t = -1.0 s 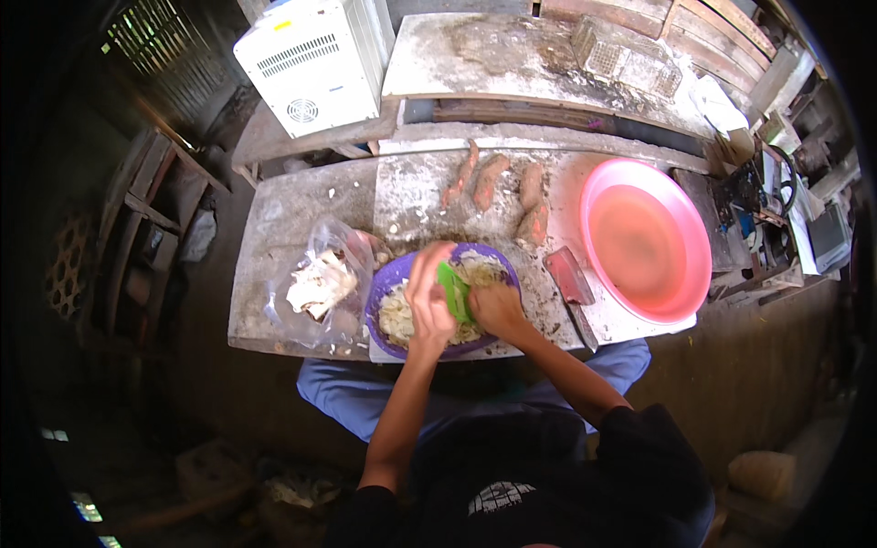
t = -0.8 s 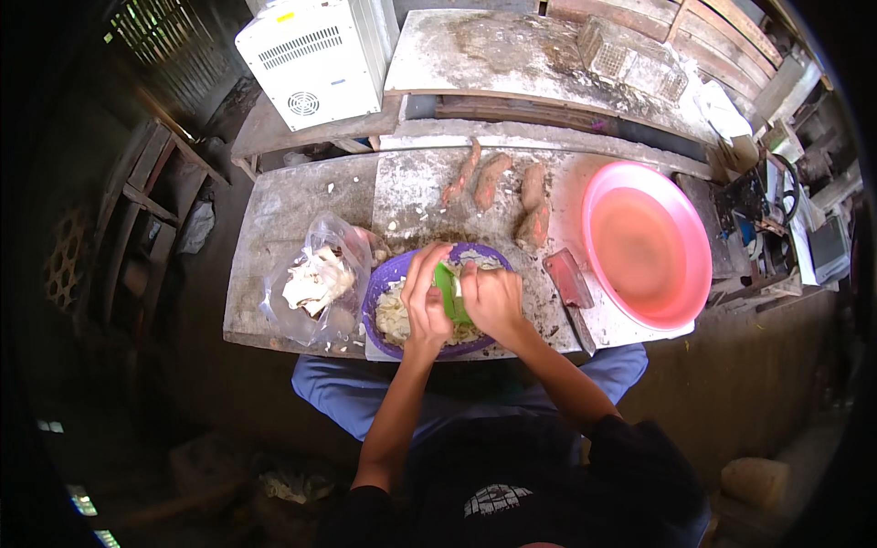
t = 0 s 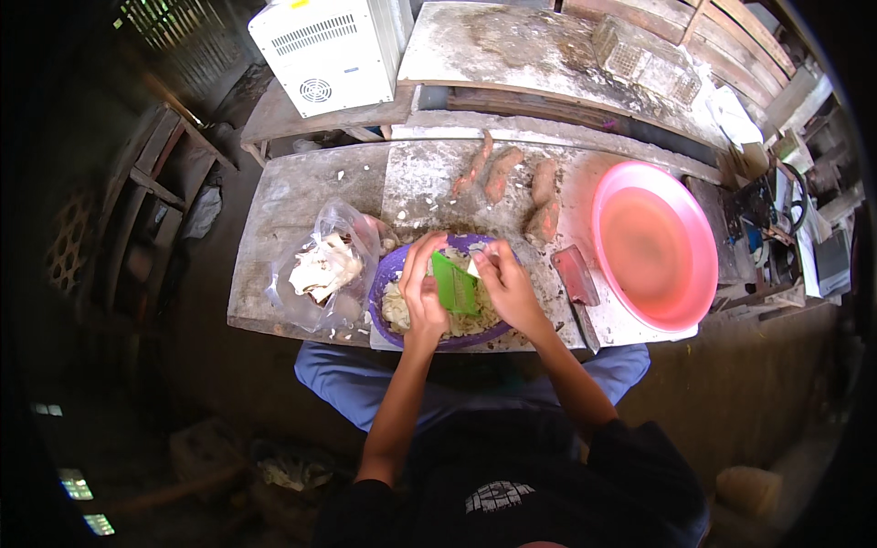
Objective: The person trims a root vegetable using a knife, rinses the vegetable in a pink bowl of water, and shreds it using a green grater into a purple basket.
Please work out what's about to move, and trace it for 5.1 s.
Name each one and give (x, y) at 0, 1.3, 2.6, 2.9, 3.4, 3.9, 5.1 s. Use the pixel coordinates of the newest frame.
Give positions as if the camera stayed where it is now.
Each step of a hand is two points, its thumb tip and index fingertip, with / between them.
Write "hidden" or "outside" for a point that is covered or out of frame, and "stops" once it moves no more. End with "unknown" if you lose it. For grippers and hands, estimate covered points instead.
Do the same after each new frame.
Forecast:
peeled white root vegetable piece: (476, 267) (470, 292) (462, 281) (467, 291) (472, 293) (468, 292) (457, 281)
right hand: (476, 265)/(482, 263) (475, 279)/(482, 290) (466, 276)/(477, 290) (470, 280)/(480, 293) (476, 281)/(485, 294) (471, 286)/(485, 299) (459, 273)/(472, 284)

